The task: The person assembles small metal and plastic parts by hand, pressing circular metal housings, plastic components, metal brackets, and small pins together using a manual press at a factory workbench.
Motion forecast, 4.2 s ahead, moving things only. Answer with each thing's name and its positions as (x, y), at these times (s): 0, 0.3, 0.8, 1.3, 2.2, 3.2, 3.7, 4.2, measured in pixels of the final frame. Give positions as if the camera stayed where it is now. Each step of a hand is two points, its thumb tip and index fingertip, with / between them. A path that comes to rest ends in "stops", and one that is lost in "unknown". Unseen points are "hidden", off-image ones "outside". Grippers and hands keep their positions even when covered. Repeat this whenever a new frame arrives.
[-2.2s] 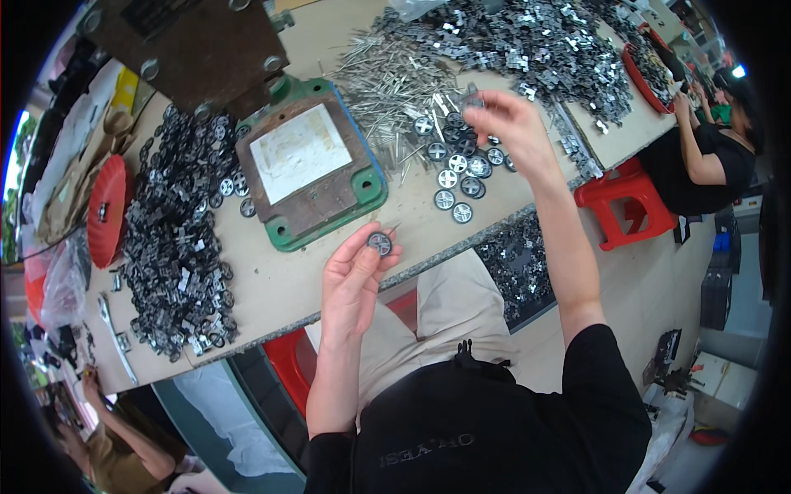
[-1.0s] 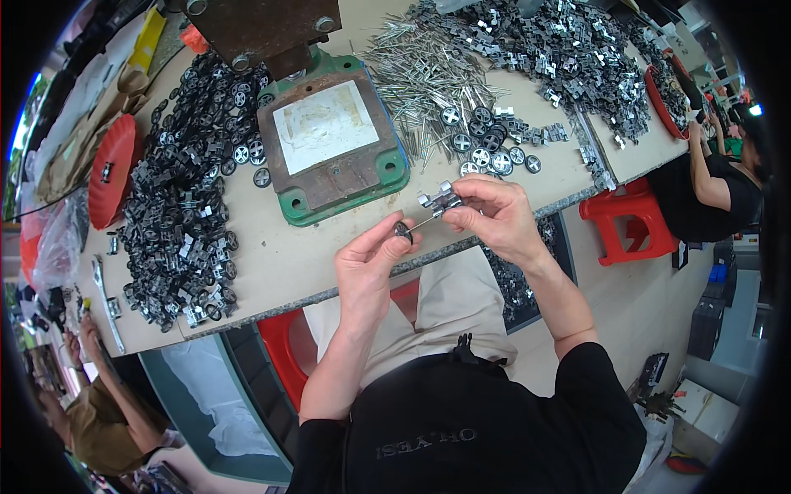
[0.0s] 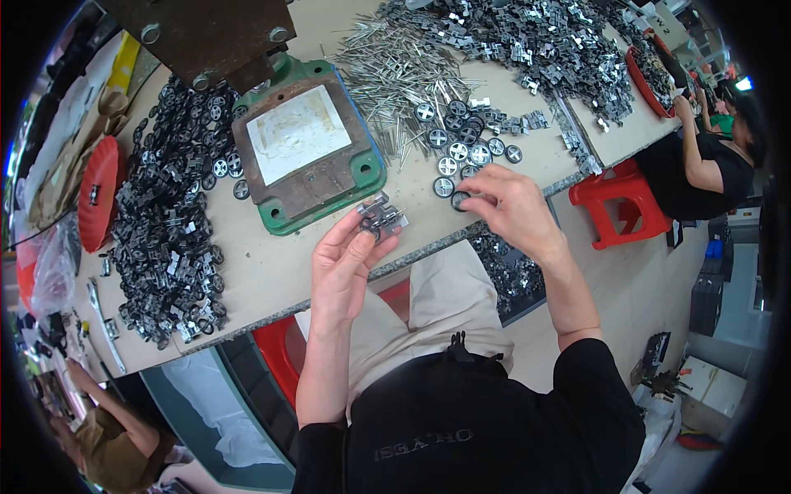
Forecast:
black and silver wheel: (370, 228) (375, 233) (376, 234) (383, 239) (306, 148) (297, 130) (306, 122) hidden
small metal bracket: (383, 216) (388, 221) (388, 220) (401, 231) (299, 134) (283, 122) (294, 111) hidden
black and silver wheel: (460, 200) (450, 196) (413, 202) (427, 223) (299, 124) (287, 109) (297, 101) hidden
left hand: (362, 233)/(365, 206) (372, 243)/(372, 211) (377, 244)/(372, 214) (378, 248)/(382, 223) (308, 156)/(295, 129) (294, 127)/(282, 116) (285, 131)/(272, 119) (195, 203)/(176, 179)
right hand: (471, 199)/(464, 178) (455, 206)/(454, 190) (420, 215)/(418, 199) (432, 231)/(421, 199) (382, 168)/(352, 94) unknown

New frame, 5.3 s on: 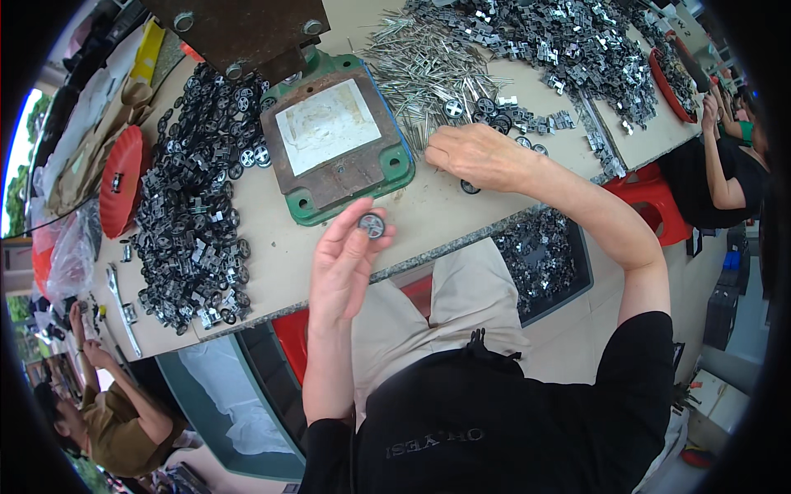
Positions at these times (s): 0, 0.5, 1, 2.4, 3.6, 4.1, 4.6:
black and silver wheel: (371, 226) (398, 222) (406, 224) (402, 218) (408, 220) stops
thin metal axle pin: hidden (406, 202) hidden (414, 207) (431, 208) stops
left hand: (359, 231)/(364, 200) (384, 226)/(394, 196) (392, 229)/(399, 200) (391, 221)/(398, 195) (405, 225)/(403, 198) (407, 227)/(403, 201) (404, 231)/(397, 203)
right hand: (449, 163)/(441, 157) (418, 197)/(410, 193) (415, 222)/(414, 210) (505, 96)/(511, 80) (469, 175)/(454, 171) (458, 189)/(448, 176) (452, 204)/(450, 178)

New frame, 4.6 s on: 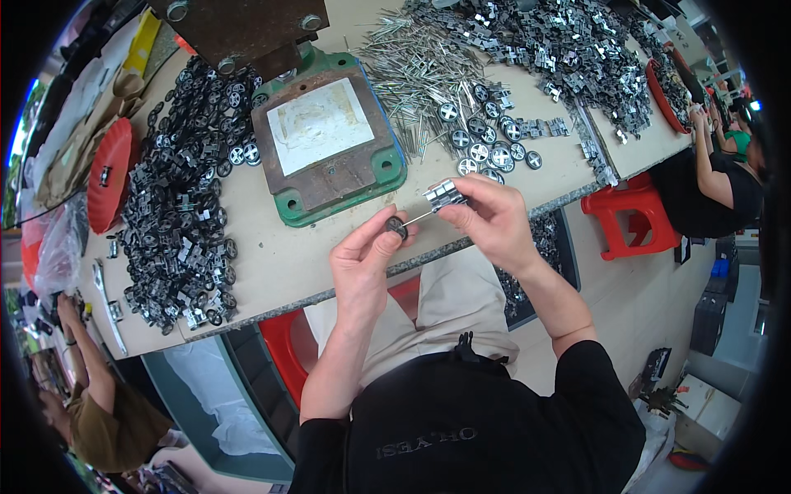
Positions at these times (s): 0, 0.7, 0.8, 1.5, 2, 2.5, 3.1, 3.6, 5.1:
black and silver wheel: (397, 228) (400, 234) (398, 237) (408, 231) (394, 228) (383, 228) (392, 230) (393, 230) (317, 128)
small metal bracket: (445, 195) (443, 204) (439, 200) (422, 223) (410, 219) (399, 215) (403, 217) (405, 217) (306, 118)
black and silver wheel: (467, 167) (467, 167) (467, 167) (467, 167) (467, 167) (456, 174) (435, 191) (425, 199) (301, 107)
left hand: (395, 235)/(388, 206) (398, 240)/(392, 213) (400, 243)/(390, 215) (407, 241)/(395, 210) (387, 234)/(391, 207) (378, 230)/(384, 208) (386, 234)/(392, 207) (391, 235)/(390, 207) (312, 130)/(307, 114)
right hand: (444, 209)/(444, 183) (440, 219)/(437, 198) (440, 220)/(435, 199) (425, 236)/(416, 213) (480, 175)/(468, 155) (463, 178)/(458, 165) (436, 201)/(427, 175) (433, 211)/(421, 191) (428, 167)/(415, 140)

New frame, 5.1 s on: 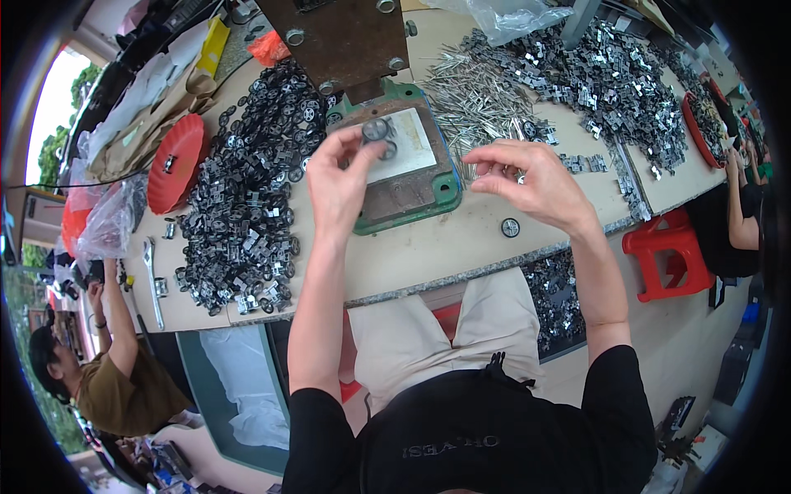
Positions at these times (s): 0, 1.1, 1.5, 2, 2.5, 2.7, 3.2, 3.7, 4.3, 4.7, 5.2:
black and silver wheel: (374, 130) (367, 125) (384, 123) (380, 121) (185, 213) hidden hidden hidden hidden hidden hidden
thin metal axle pin: hidden hidden hidden hidden hidden hidden hidden hidden (438, 220) (423, 231) hidden
black and silver wheel: (509, 227) (509, 227) (509, 227) (509, 227) (509, 227) (509, 227) (501, 221) (491, 207) stops
left hand: (381, 150)/(377, 136) (365, 143)/(356, 132) (375, 135)/(367, 127) (383, 134)/(375, 123) (189, 222)/(178, 215) (237, 201)/(226, 189) (310, 170)/(308, 146) (405, 246)/(413, 222) (401, 245)/(409, 217) (405, 249)/(414, 220) (410, 250)/(418, 225)

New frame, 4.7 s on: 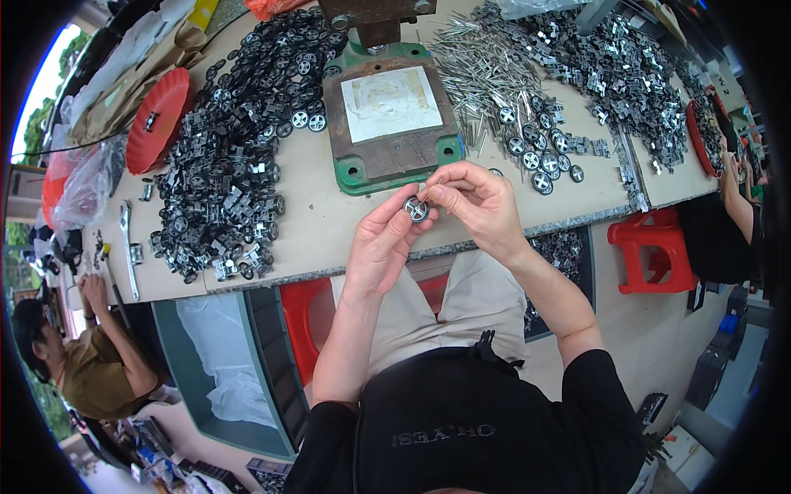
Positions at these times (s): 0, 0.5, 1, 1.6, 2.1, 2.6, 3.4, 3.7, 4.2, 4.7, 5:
black and silver wheel: (417, 209) (421, 212) (412, 214) (409, 208) (404, 209) (407, 211) (415, 222) (425, 240) (452, 312) (450, 324) (454, 324)
thin metal axle pin: (424, 195) hidden hidden (430, 193) (427, 201) (428, 203) (436, 218) (447, 238) (467, 310) hidden hidden
small metal bracket: hidden hidden (557, 104) (478, 171) (455, 180) (456, 184) (466, 201) (479, 223) (496, 306) (469, 323) (466, 319)
left hand: (402, 214)/(411, 183) (406, 215)/(416, 189) (400, 215)/(412, 190) (398, 212)/(406, 187) (402, 217)/(399, 189) (406, 222)/(399, 194) (412, 229)/(410, 202) (427, 254)/(422, 222) (455, 324)/(450, 292) (447, 336)/(447, 306) (449, 329)/(461, 300)
right hand: (434, 192)/(428, 186) (435, 207)/(435, 198) (552, 105)/(554, 98) (469, 189)/(464, 158) (453, 199)/(455, 176) (453, 200)/(457, 182) (458, 220)/(454, 204) (472, 248)/(480, 232) (490, 324)/(499, 306) (471, 341)/(470, 323) (480, 327)/(474, 312)

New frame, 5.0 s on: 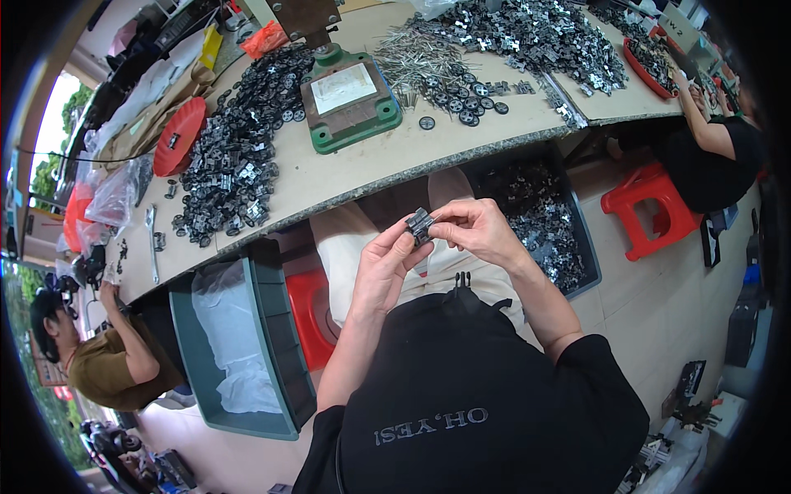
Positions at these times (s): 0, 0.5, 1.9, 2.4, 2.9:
black and silver wheel: (412, 233) (395, 215) (369, 208) stops
small metal bracket: (420, 226) (404, 206) (378, 197) stops
black and silver wheel: (426, 122) (427, 126) (394, 166) (388, 174) (388, 177)
left hand: (405, 234)/(415, 214) (386, 212)/(398, 201) (360, 207)/(370, 191) (362, 209)/(370, 194) (367, 207)/(371, 192)
right hand: (432, 228)/(427, 221) (430, 133)/(429, 121) (405, 175)/(384, 162) (399, 183)/(375, 172) (393, 192)/(383, 181)

